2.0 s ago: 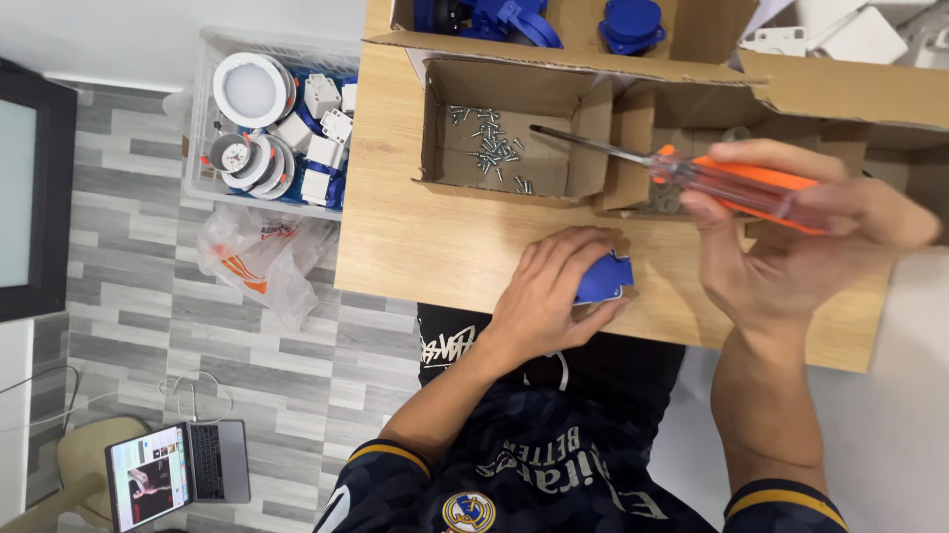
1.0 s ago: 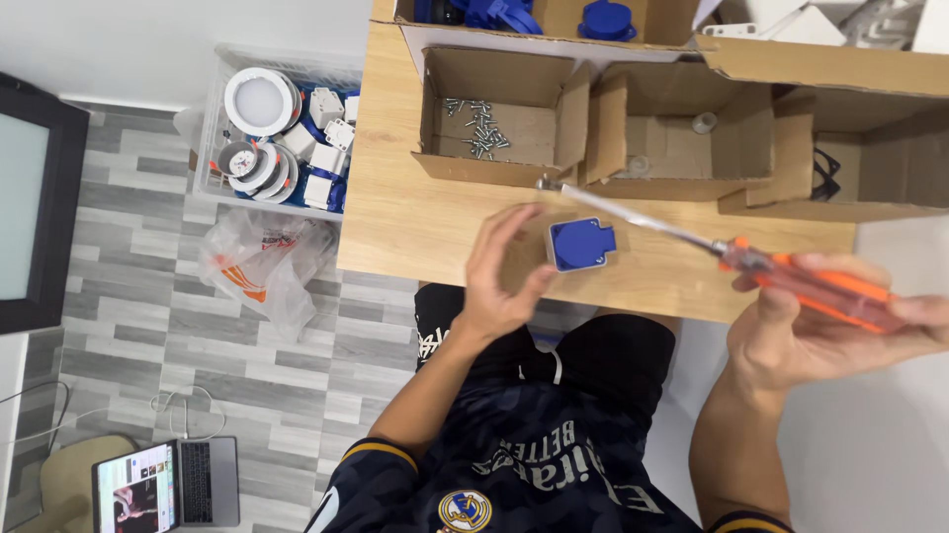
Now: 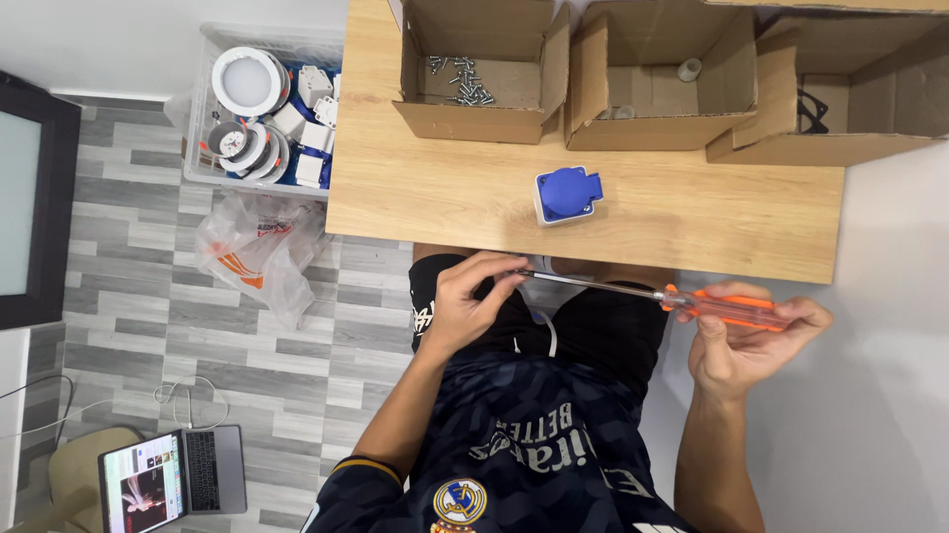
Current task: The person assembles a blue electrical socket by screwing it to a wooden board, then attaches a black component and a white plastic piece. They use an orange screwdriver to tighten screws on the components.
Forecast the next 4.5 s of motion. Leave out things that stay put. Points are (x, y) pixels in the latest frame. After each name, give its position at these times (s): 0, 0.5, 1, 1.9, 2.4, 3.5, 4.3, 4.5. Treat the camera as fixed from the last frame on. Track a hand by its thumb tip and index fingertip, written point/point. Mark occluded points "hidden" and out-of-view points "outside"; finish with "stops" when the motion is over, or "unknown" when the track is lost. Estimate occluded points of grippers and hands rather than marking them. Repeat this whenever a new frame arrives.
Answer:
orange-handled screwdriver: (682, 301) (680, 299) (650, 295) (545, 283) (461, 194) (529, 133) hidden hidden
small silver screw: (520, 272) (526, 269) (521, 285) (534, 259) (550, 227) (559, 209) stops
left hand: (523, 277)/(525, 264) (521, 274)/(522, 269) (509, 285)/(517, 284) (552, 309)/(547, 249) (514, 212)/(394, 147) (613, 129)/(512, 100) (607, 196)/(641, 150) (655, 97)/(570, 39)
right hand: (704, 312)/(774, 318) (707, 312)/(781, 318) (661, 310)/(716, 284) (533, 301)/(558, 238) (566, 230)/(579, 159) (566, 229)/(577, 166) (577, 220)/(584, 162) (564, 227)/(578, 165)

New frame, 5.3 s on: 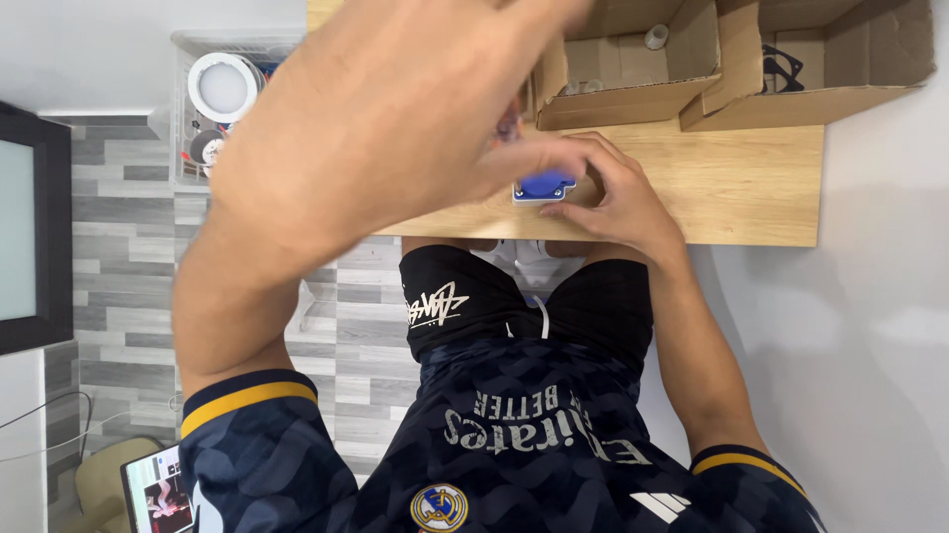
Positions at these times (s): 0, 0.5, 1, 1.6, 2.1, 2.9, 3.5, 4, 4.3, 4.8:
orange-handled screwdriver: (509, 124) hidden hidden hidden hidden hidden (528, 138) (548, 137) (540, 125) (551, 127)
small silver screw: (519, 194) (517, 194) (514, 195) (505, 193) (504, 195) (502, 189) (500, 185) hidden hidden hidden
left hand: (567, 156)/(545, 32) (494, 128)/(514, 149) (587, 85)/(511, 53) (480, 143)/(519, 172) (580, 90)/(542, 51) (566, 129)/(556, 53) (480, 137)/(579, 127) (571, 168)/(562, 54) (512, 137)/(530, 51) (556, 152)/(539, 79)
right hand: (540, 209)/(550, 156) (540, 209)/(553, 150) (538, 210)/(546, 145) (538, 209)/(558, 172) (538, 210)/(550, 152) (538, 209)/(549, 154) (535, 210)/(544, 144) (537, 210)/(559, 185) (537, 213)/(549, 152) (533, 211)/(544, 156)

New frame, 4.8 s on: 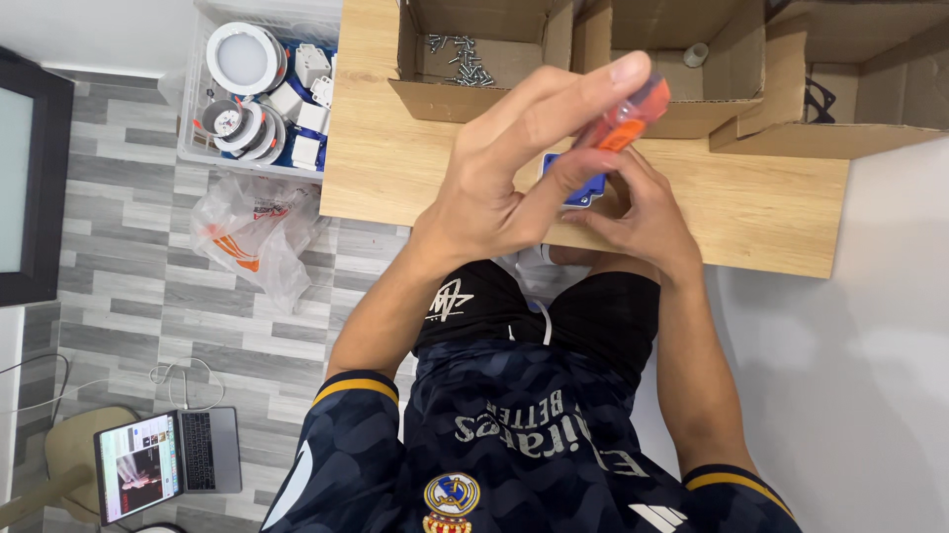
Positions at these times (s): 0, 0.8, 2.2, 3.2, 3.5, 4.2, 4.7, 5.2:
orange-handled screwdriver: (615, 127) (603, 129) (589, 106) (614, 119) (612, 133) (315, 28) outside outside
left hand: (613, 154)/(614, 77) (579, 133)/(627, 65) (579, 140)/(592, 38) (591, 104)/(611, 138) (590, 116)/(650, 140) (331, 50)/outside (389, 2)/outside (409, 11)/outside
right hand: (561, 213)/(578, 159) (562, 216)/(581, 158) (561, 217)/(578, 147) (570, 210)/(573, 186) (565, 210)/(593, 193) (563, 216)/(579, 152) stops

